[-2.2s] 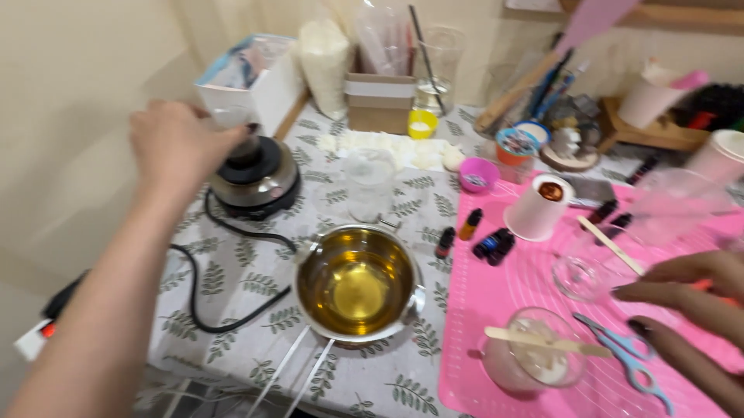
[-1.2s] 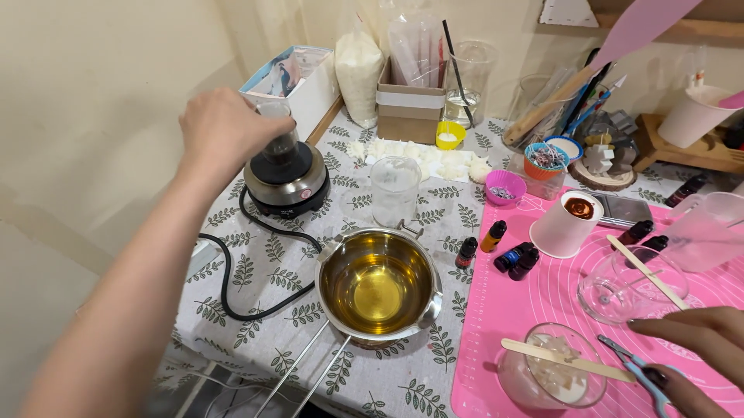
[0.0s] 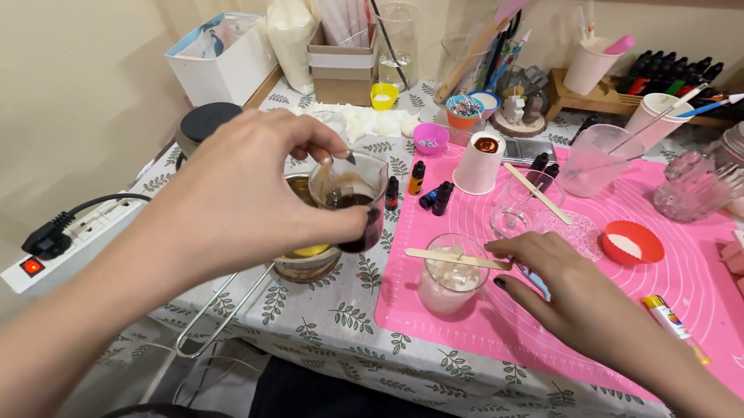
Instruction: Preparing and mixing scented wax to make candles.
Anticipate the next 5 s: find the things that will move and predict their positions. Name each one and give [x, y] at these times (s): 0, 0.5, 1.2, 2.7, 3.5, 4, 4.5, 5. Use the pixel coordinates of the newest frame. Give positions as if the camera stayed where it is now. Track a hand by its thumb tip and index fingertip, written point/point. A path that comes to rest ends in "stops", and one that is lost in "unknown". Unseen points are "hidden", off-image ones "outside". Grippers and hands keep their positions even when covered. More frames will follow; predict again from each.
small glass beaker: [351, 202] [369, 222] [390, 276] [127, 158] outside outside outside [128, 179]
steel melting pot with wire handle: [302, 238] [302, 238] [302, 238] [302, 238] [236, 166] [178, 99] [169, 93] [165, 96]
wooden craft stick: [458, 259] [470, 220] [514, 289] [512, 297] stops
left hand: [355, 221]/[325, 158] [375, 250]/[351, 183] [396, 309]/[385, 245] [142, 168]/[75, 126] outside outside outside [128, 194]/[57, 144]
right hand: [505, 286]/[494, 246] [530, 255]/[524, 236] [550, 318]/[549, 292] [224, 314]/[202, 311] [174, 235]/[163, 245] [130, 132]/[117, 137] [124, 126]/[110, 133] [249, 319]/[239, 297]

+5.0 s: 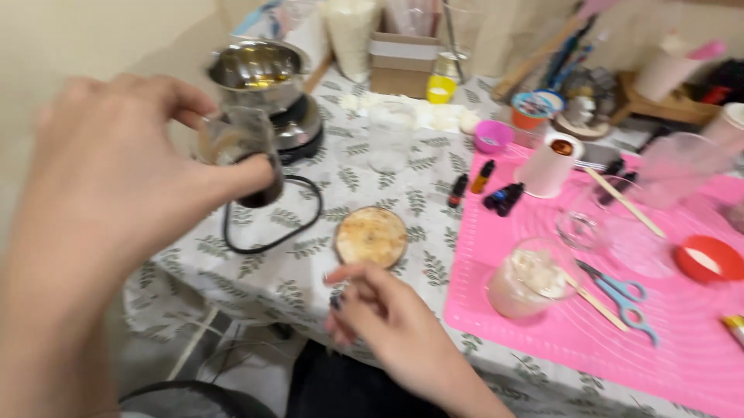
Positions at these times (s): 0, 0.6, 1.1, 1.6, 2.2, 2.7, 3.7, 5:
small glass beaker: [246, 157] [383, 217] [376, 217] [383, 217] [381, 218] [456, 188] [638, 283] [618, 270]
left hand: [249, 171]/[187, 117] [400, 225]/[356, 194] [396, 215]/[340, 207] [334, 208]/[311, 201] [323, 214]/[306, 204] [340, 225]/[324, 209] [435, 250]/[418, 222] [434, 251]/[418, 225]
right hand: [348, 302]/[332, 280] [431, 341]/[427, 314] [389, 262]/[408, 223] [374, 230]/[401, 188] [374, 222]/[401, 184] [463, 195]/[479, 149] [618, 303]/[619, 233] [604, 293]/[587, 232]

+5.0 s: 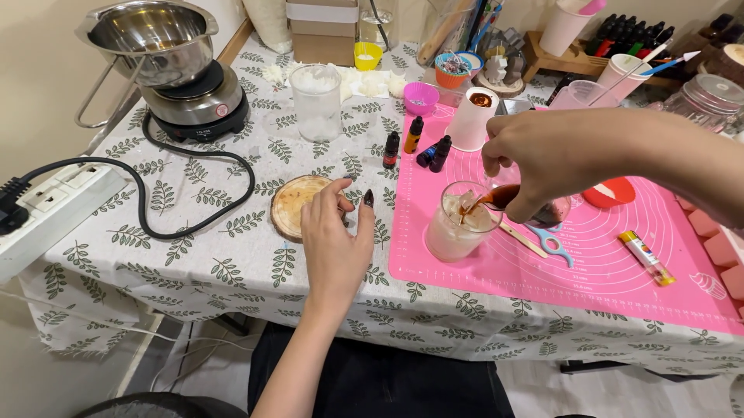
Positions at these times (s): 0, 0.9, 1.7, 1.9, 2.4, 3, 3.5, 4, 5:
small glass beaker: [523, 200] [523, 201] [517, 198] [517, 198] [514, 196] [513, 195] stops
right hand: [512, 221]/[498, 171] [514, 220]/[498, 172] [516, 221]/[501, 176] [518, 223]/[502, 177] [518, 224]/[500, 177] [523, 220]/[503, 176] stops

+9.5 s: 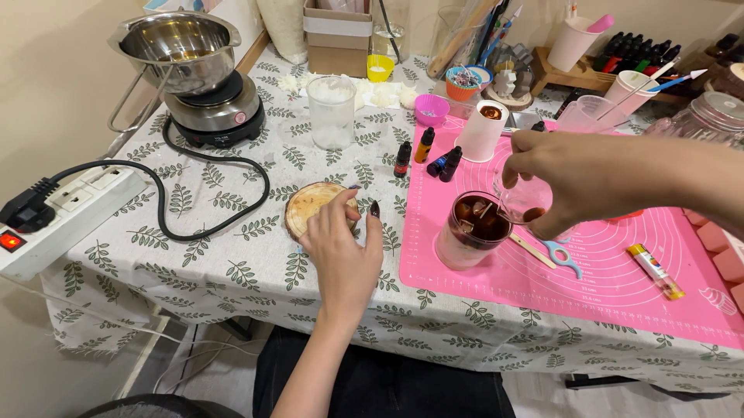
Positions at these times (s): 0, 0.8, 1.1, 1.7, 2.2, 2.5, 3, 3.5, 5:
small glass beaker: [525, 195] [534, 138] [381, 158] [304, 190] stops
left hand: [375, 219]/[353, 194] [289, 231]/[269, 206] [239, 259]/[208, 234] [276, 260]/[236, 234] [398, 198]/[396, 172] [424, 118]/[435, 127] [429, 127]/[427, 118] [429, 131]/[419, 109] [419, 126]/[402, 94]
right hand: [537, 233]/[516, 180] [540, 168]/[519, 112] [377, 175]/[378, 119] [323, 191]/[324, 137] [664, 120]/[664, 112] [652, 106]/[645, 128] [610, 120]/[610, 115] [563, 75]/[562, 72] outside

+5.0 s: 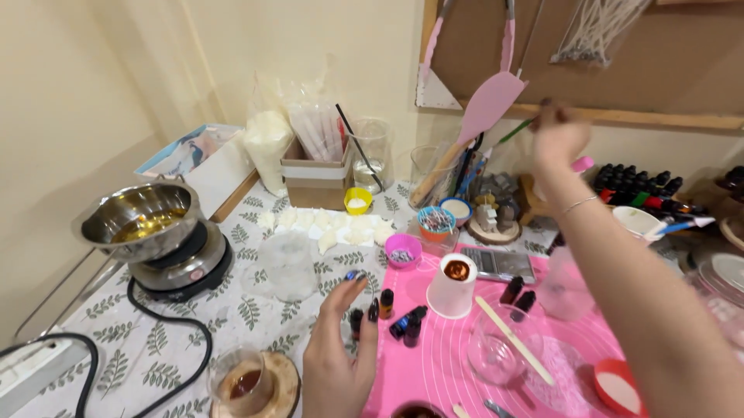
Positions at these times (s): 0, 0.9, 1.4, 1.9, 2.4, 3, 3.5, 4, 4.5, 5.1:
green-handled needle tool: [516, 130] outside outside outside outside outside outside outside outside outside
left hand: [368, 319]/[347, 283] outside outside outside outside outside outside outside outside outside
right hand: [548, 102]/[539, 110] [575, 405]/[524, 375] outside outside outside outside outside outside outside outside

